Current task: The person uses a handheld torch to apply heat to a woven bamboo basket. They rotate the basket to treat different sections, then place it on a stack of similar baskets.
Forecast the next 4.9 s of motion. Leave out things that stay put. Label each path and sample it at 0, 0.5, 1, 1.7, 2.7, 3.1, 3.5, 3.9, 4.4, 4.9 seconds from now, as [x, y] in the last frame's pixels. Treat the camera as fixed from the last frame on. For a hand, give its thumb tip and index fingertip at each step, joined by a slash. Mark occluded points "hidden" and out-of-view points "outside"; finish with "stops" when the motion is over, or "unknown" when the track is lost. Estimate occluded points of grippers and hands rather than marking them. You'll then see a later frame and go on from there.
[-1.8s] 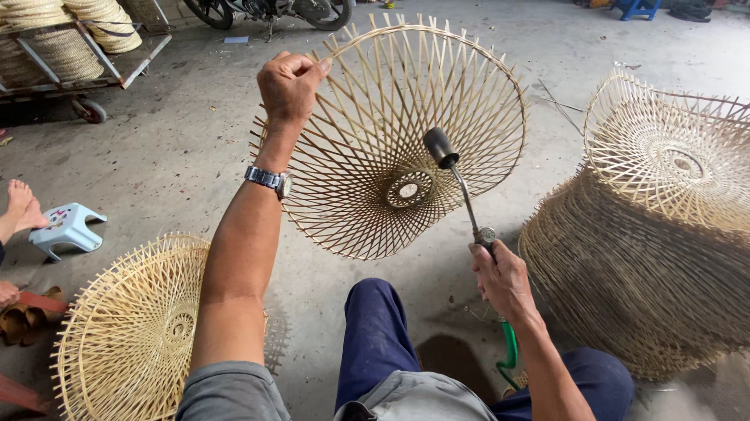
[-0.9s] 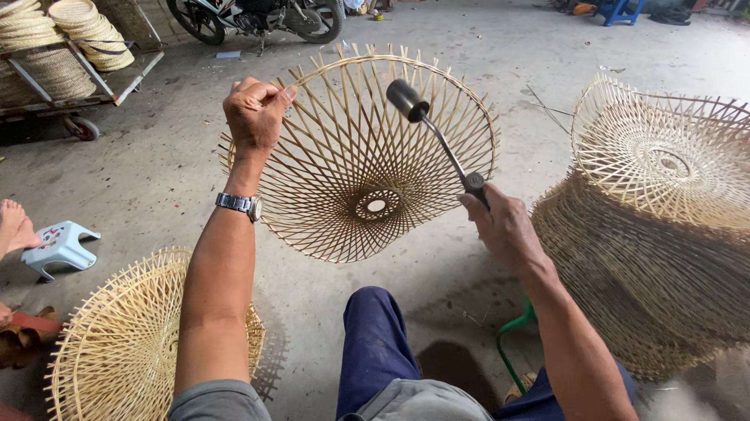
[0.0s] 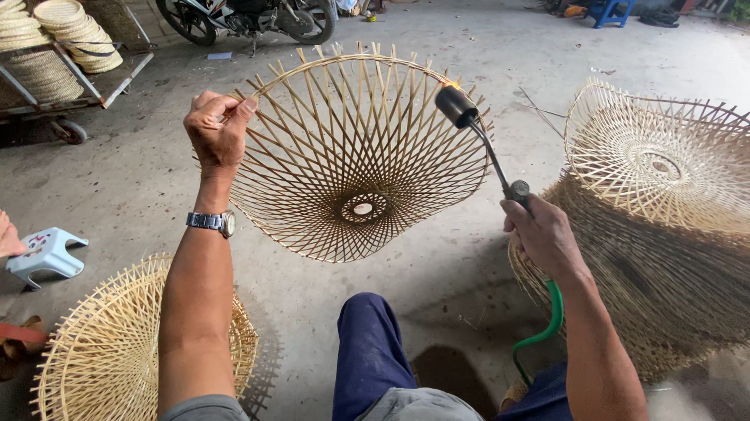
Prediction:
woven bamboo basket: [352, 158] [355, 153] [354, 160] [350, 143] [359, 131] [361, 129] [367, 119] [376, 122] [385, 122] [389, 118]
handheld gas torch with green hose: [490, 152] [532, 176] [518, 136] [545, 158] [562, 151] [529, 168] [491, 191] [503, 165] [469, 200] [450, 209]
left hand: [256, 99]/[245, 106] [232, 103]/[224, 110] [229, 107]/[220, 114] [202, 104]/[199, 115] [193, 103]/[194, 118] [198, 102]/[198, 119] [204, 89]/[207, 106] [219, 89]/[219, 102] [234, 84]/[234, 97] [244, 75]/[244, 89]
right hand: [507, 201]/[509, 223] [548, 219]/[545, 242] [540, 176]/[542, 202] [567, 208]/[564, 232] [567, 202]/[559, 223] [548, 218]/[545, 238] [514, 237]/[513, 256] [520, 216]/[520, 234] [490, 248]/[498, 263] [469, 260]/[477, 266]

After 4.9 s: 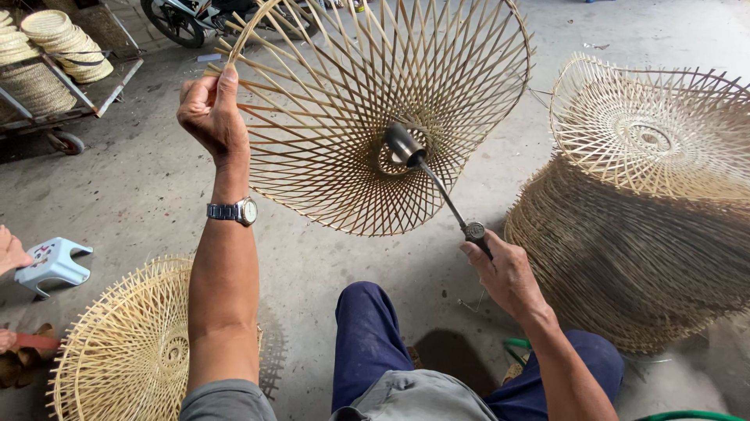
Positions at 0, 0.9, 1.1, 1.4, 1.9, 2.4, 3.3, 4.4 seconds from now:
woven bamboo basket: [379, 105] [370, 102] [368, 103] [362, 104] [353, 100] [350, 101] [341, 100] [337, 101]
handheld gas torch with green hose: [443, 194] [444, 188] [433, 185] [445, 182] [440, 205] [423, 206] [479, 179] [520, 149]
left hand: [229, 68]/[230, 82] [248, 44]/[247, 61] [245, 43]/[243, 59] [231, 44]/[227, 61] [204, 31]/[201, 51] [201, 32]/[197, 51] [174, 40]/[169, 59] [156, 60]/[154, 68]
right hand: [464, 244]/[472, 250] [450, 239]/[460, 239] [446, 232]/[455, 229] [456, 229]/[466, 228] [454, 253]/[462, 257] [440, 255]/[448, 254] [487, 228]/[488, 241] [527, 200]/[519, 199]

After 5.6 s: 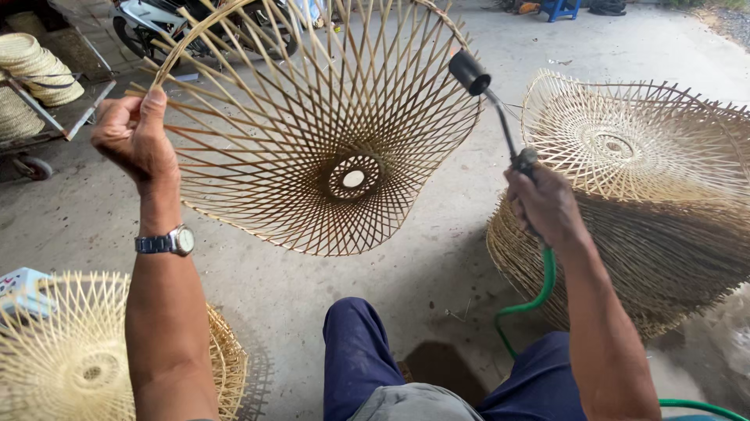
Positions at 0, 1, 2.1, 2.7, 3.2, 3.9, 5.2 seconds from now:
woven bamboo basket: [326, 126] [352, 124] [355, 145] [369, 166] [374, 183] [382, 181] [280, 141]
handheld gas torch with green hose: [505, 126] [406, 217] [601, 70] [548, 69] [482, 82] [400, 99] [424, 199]
left hand: [158, 90]/[155, 105] [198, 83]/[197, 93] [164, 137]/[169, 145] [202, 205]/[207, 208] [335, 266]/[325, 261] [405, 233]/[383, 236] [329, 171]/[314, 171]
right hand: [512, 175]/[509, 190] [432, 269]/[440, 273] [564, 128]/[574, 116] [519, 97]/[533, 77] [401, 112]/[413, 104] [383, 119]/[394, 92] [436, 242]/[444, 245]

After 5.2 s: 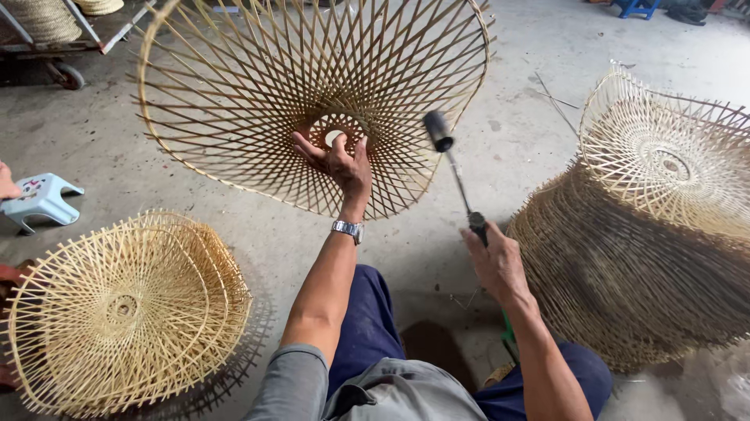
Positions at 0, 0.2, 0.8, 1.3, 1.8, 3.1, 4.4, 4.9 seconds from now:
woven bamboo basket: [319, 94] [323, 91] [316, 90] [324, 112] [332, 111] [341, 126] [318, 115] [293, 113]
handheld gas torch with green hose: [459, 185] [441, 182] [443, 186] [466, 216] [448, 216] [497, 165] [479, 202] [470, 210]
left hand: [364, 136]/[347, 133] [369, 142]/[352, 135] [366, 152]/[351, 148] [366, 155]/[350, 150] [370, 155]/[352, 150] [359, 165]/[346, 170] [346, 160]/[325, 163] [322, 153]/[302, 157]
right hand: [464, 232]/[470, 236] [449, 232]/[458, 235] [456, 231]/[462, 241] [466, 262]/[470, 274] [454, 260]/[455, 271] [490, 215]/[491, 232] [481, 239]/[481, 259] [478, 254]/[472, 266]

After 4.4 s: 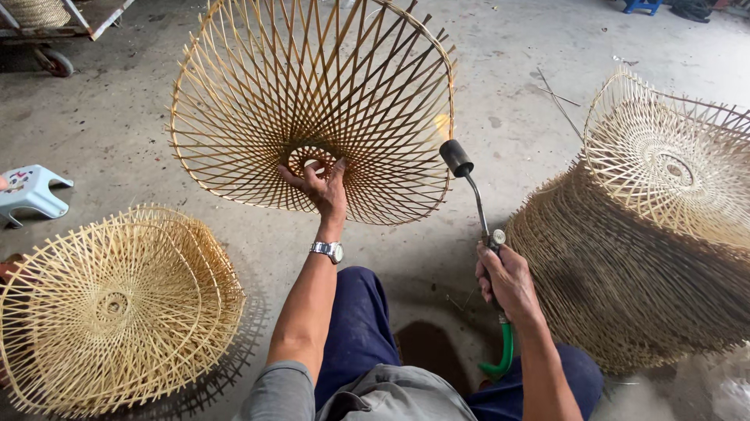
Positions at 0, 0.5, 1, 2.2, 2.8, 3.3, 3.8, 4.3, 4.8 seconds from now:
woven bamboo basket: [314, 115] [289, 112] [221, 173] [197, 190] [226, 162] [237, 164] [246, 165] [251, 168] [239, 160]
handheld gas torch with green hose: [479, 205] [470, 212] [498, 202] [500, 190] [396, 209] [375, 207] [394, 202] [372, 200] [399, 217]
left hand: [344, 161]/[322, 164] [319, 153]/[299, 157] [272, 170]/[230, 177] [286, 222]/[240, 220] [308, 196]/[272, 193] [317, 207]/[283, 201] [321, 213]/[293, 205] [326, 220]/[298, 204] [307, 197]/[275, 192]
right hand: [481, 242]/[481, 262] [478, 257]/[472, 268] [498, 241]/[495, 243] [494, 228]/[492, 227] [422, 253]/[430, 260] [403, 253]/[409, 254] [411, 248]/[419, 258] [397, 246]/[403, 247] [420, 261]/[430, 276]

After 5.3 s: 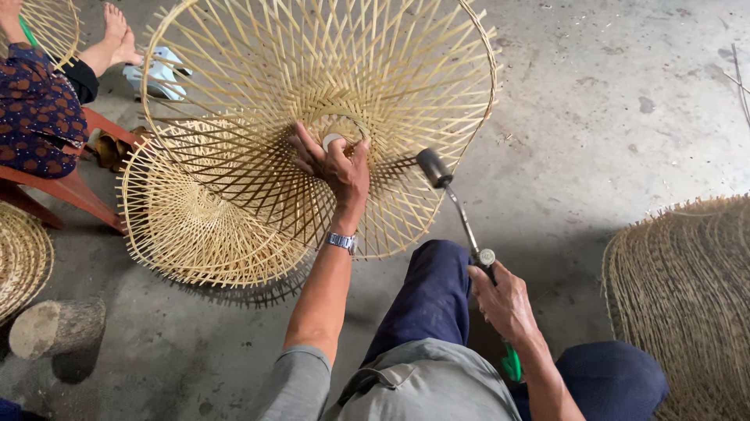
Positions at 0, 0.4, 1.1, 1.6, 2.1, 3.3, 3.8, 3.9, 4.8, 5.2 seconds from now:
woven bamboo basket: [325, 115] [337, 127] [335, 129] [306, 108] [314, 101] [320, 98] [327, 106] [329, 109] [326, 104] [320, 99]
handheld gas torch with green hose: [463, 216] [467, 214] [450, 210] [444, 195] [464, 184] [452, 191] [497, 155] [490, 147] [514, 175] [528, 150]
left hand: [366, 138]/[346, 143] [370, 151]/[348, 145] [381, 185]/[352, 156] [376, 164]/[343, 144] [378, 159]/[349, 143] [360, 152]/[331, 155] [361, 165]/[331, 164] [362, 167]/[333, 166] [351, 165]/[327, 162] [344, 162]/[316, 155]
right hand: [472, 268]/[479, 286] [472, 267]/[476, 284] [460, 267]/[468, 278] [452, 249]/[459, 268] [468, 241]/[472, 264] [460, 244]/[465, 263] [497, 208]/[499, 230] [494, 204]/[500, 227] [519, 228]/[523, 253] [541, 218]/[546, 248]

